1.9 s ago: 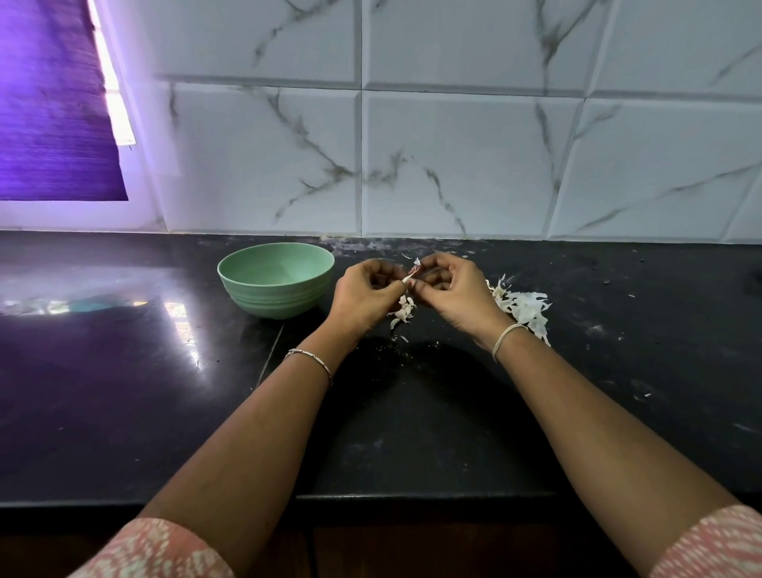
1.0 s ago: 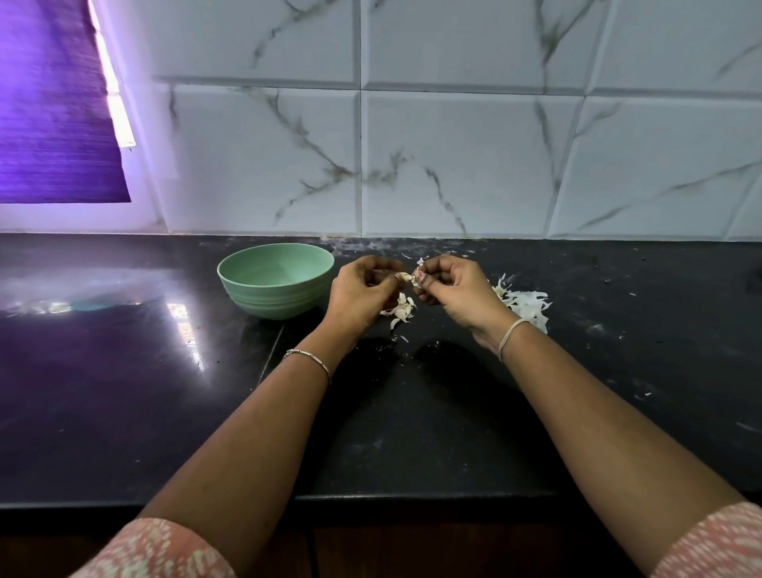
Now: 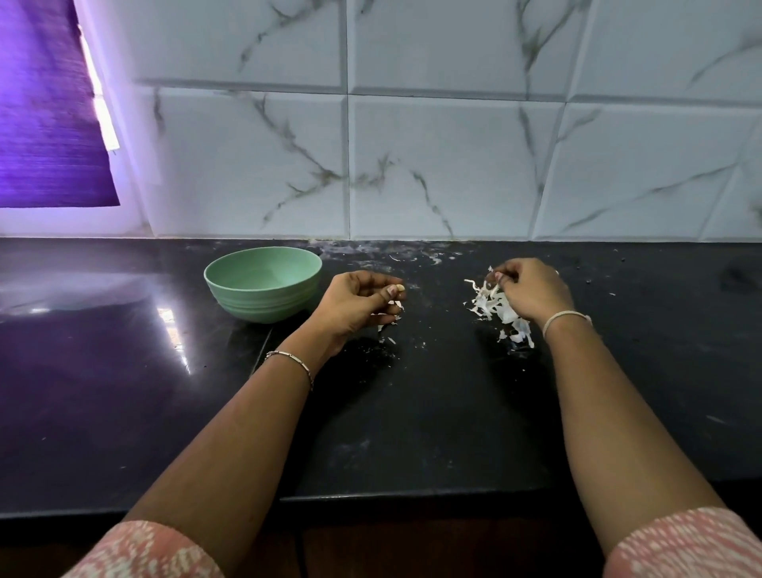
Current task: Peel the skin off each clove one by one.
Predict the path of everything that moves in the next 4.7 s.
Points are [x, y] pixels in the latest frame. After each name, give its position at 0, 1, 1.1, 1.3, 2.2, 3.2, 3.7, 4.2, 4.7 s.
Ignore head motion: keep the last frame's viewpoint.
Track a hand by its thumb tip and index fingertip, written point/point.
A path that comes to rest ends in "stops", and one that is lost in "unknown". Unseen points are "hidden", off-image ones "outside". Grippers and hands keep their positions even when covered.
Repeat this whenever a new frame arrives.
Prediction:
slender garlic clove: hidden [349, 317] [349, 317] [357, 315] [382, 282] [386, 290] [412, 308] [414, 324] [414, 325]
left hand: [396, 291]/[400, 288] [290, 259]/[285, 248] [316, 254]/[314, 245] [345, 311]/[357, 306] [387, 284]/[384, 284] [384, 295]/[377, 297] [360, 306]/[359, 302] [356, 307]/[362, 304] [358, 312]/[368, 310]
right hand: [497, 274]/[488, 279] [486, 263]/[481, 272] [474, 260]/[479, 281] [450, 287]/[463, 286] [390, 295]/[389, 285] [392, 296]/[390, 291] [415, 314]/[412, 303] [412, 328]/[412, 319] [411, 324]/[415, 325]

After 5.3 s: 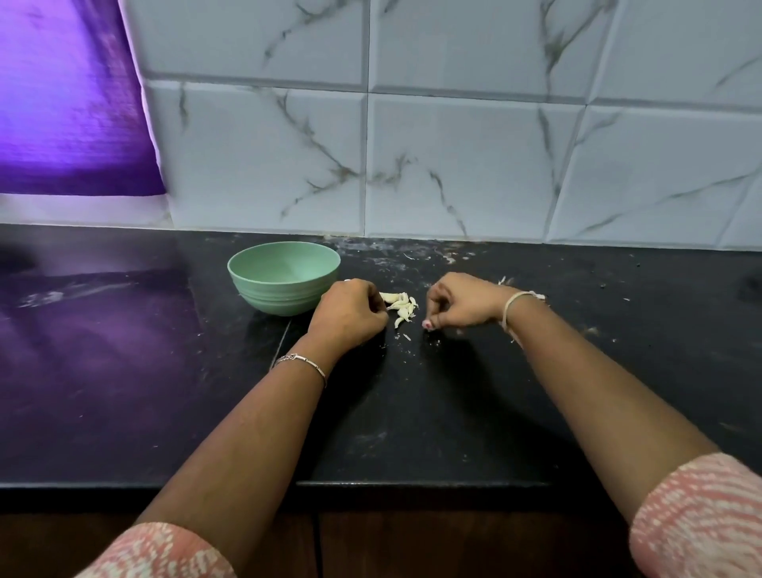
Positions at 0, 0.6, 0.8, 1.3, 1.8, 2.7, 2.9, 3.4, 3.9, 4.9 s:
slender garlic clove: [427, 325] [421, 289] [417, 282] [405, 283] [412, 281] [412, 279] [406, 268] [410, 281] [413, 283] [409, 288]
left hand: [378, 310]/[383, 311] [411, 312]/[405, 278] [420, 301]/[411, 285] [402, 288]/[402, 286] [410, 287]/[405, 286] [416, 282]/[407, 281] [407, 272]/[402, 271] [410, 282]/[415, 282] [412, 284]/[410, 285] [407, 286]/[408, 282]
right hand: [429, 329]/[436, 328] [417, 283]/[421, 295] [413, 276]/[418, 292] [405, 277]/[415, 284] [411, 276]/[412, 285] [415, 276]/[414, 277] [427, 276]/[425, 277] [510, 289]/[518, 292] [501, 270]/[497, 267] [415, 291]/[415, 291]

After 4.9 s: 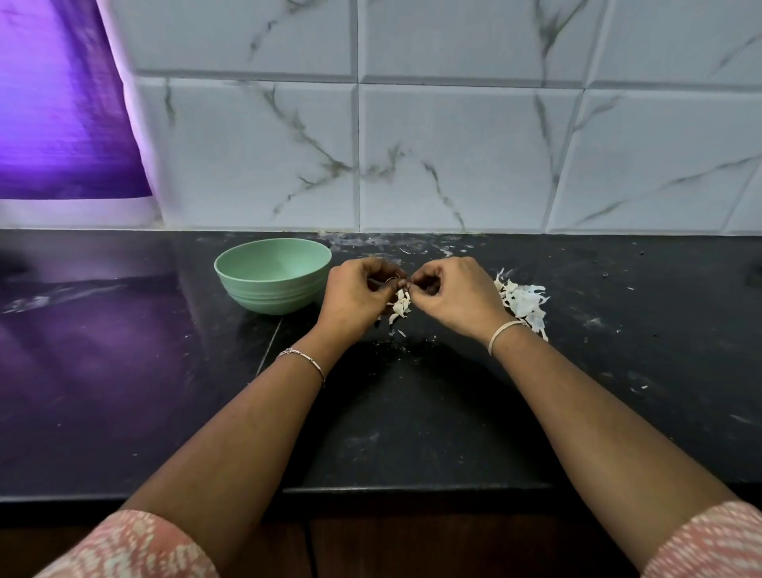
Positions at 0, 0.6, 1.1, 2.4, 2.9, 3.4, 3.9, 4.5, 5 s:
left hand: [401, 281]/[402, 277] [400, 282]/[402, 275] [402, 278]/[399, 270] [406, 284]/[412, 277] [416, 286]/[412, 283] [404, 282]/[404, 277] [410, 280]/[411, 274] [406, 282]/[414, 276] [410, 282]/[418, 277]
right hand: [408, 285]/[409, 285] [406, 285]/[407, 286] [413, 283]/[412, 285] [523, 275]/[506, 271] [416, 285]/[419, 277] [416, 280]/[413, 282] [419, 278]/[420, 282] [424, 285]/[421, 286] [423, 284]/[419, 286]

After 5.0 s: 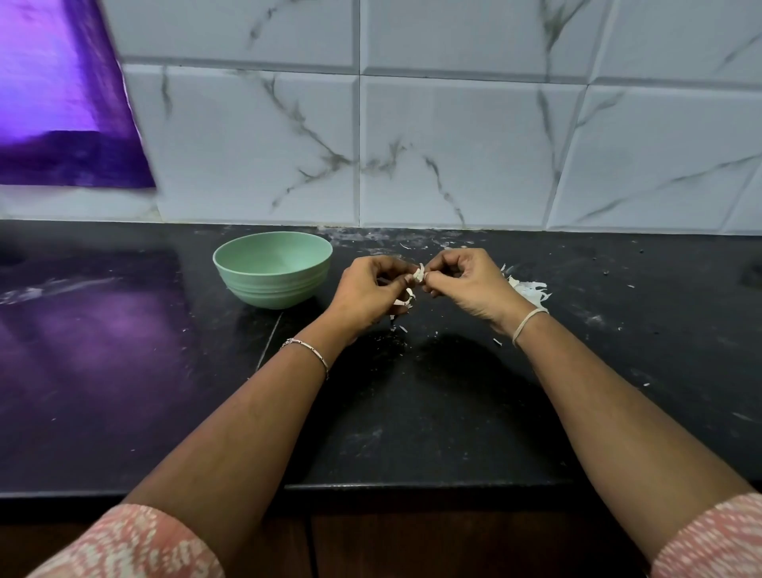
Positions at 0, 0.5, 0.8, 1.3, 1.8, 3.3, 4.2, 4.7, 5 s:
plump curved garlic clove: hidden hidden hidden hidden hidden [394, 276] [418, 275] [421, 293] [433, 269]
garlic clove with long tip: hidden hidden hidden hidden hidden hidden [407, 277] [418, 313] [418, 313]
left hand: [412, 278]/[420, 273] [415, 273]/[421, 280] [416, 274]/[420, 281] [419, 279]/[418, 273] [307, 229]/[308, 227] [386, 275]/[383, 270] [406, 278]/[402, 277] [385, 287]/[383, 287] [392, 275]/[392, 266]
right hand: [425, 280]/[421, 281] [463, 261]/[454, 274] [504, 259]/[504, 268] [518, 265]/[500, 260] [420, 288]/[410, 285] [409, 288]/[403, 278] [406, 283]/[413, 270] [413, 299]/[408, 283] [430, 269]/[434, 268]

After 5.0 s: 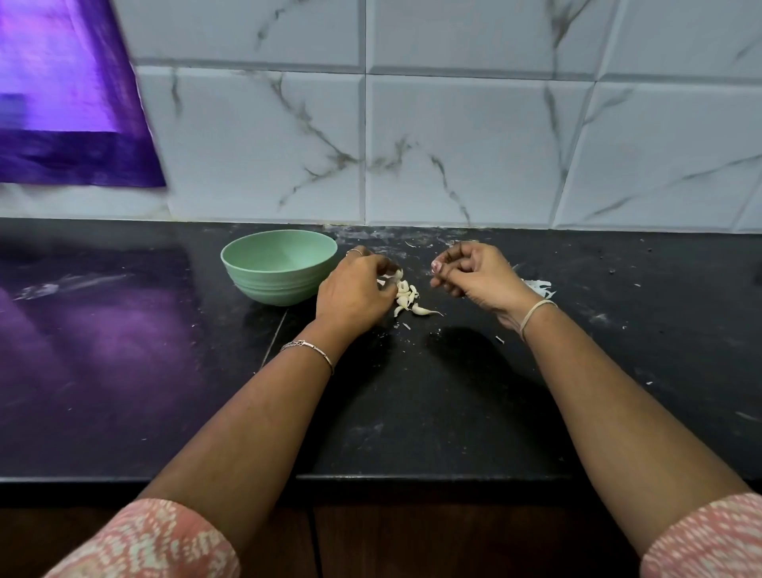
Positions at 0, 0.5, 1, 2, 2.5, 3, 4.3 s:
plump curved garlic clove: [436, 267] [428, 274] [414, 275] [370, 369] [370, 370] [381, 324] [424, 270]
left hand: [395, 273]/[396, 264] [423, 271]/[412, 272] [416, 273]/[411, 281] [397, 291]/[399, 282] [376, 289]/[380, 283] [374, 287]/[376, 279] [414, 280]/[421, 266]
right hand: [433, 267]/[437, 266] [428, 281]/[426, 271] [417, 281]/[410, 267] [420, 292]/[420, 293] [372, 377]/[356, 356] [380, 335]/[372, 321] [419, 265]/[425, 276]

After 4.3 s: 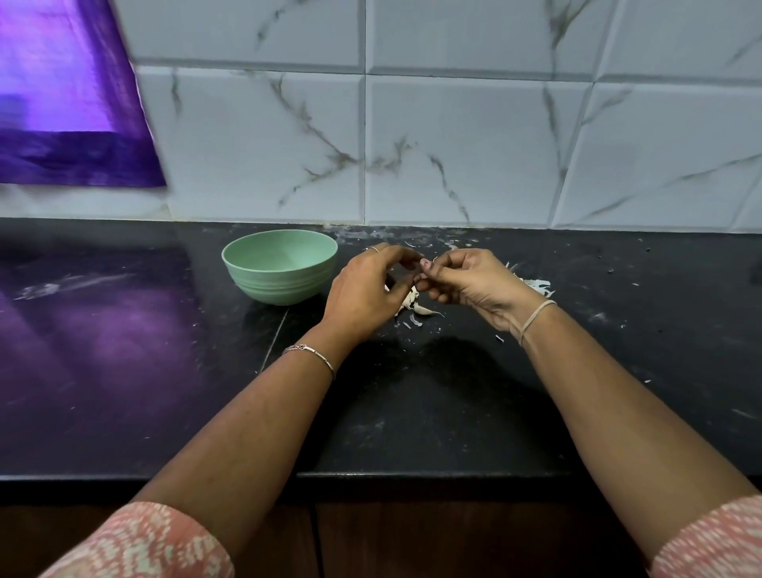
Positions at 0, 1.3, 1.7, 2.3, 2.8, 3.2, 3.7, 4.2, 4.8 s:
plump curved garlic clove: [424, 269] [454, 306] [463, 256] [457, 312] [417, 272] [417, 267] [412, 260] stops
left hand: [415, 279]/[421, 265] [412, 306]/[400, 302] [393, 296]/[411, 298] [391, 288]/[399, 274] [416, 281]/[415, 261] [410, 260]/[414, 259] [416, 264]/[408, 260] [402, 263]/[410, 255] [403, 259]/[399, 258]
right hand: [419, 265]/[425, 275] [454, 306]/[455, 306] [465, 253]/[468, 252] [462, 307]/[464, 316] [413, 264]/[414, 273] [412, 268]/[409, 273] [413, 263]/[413, 262] [402, 263]/[411, 266] [410, 259]/[411, 263]

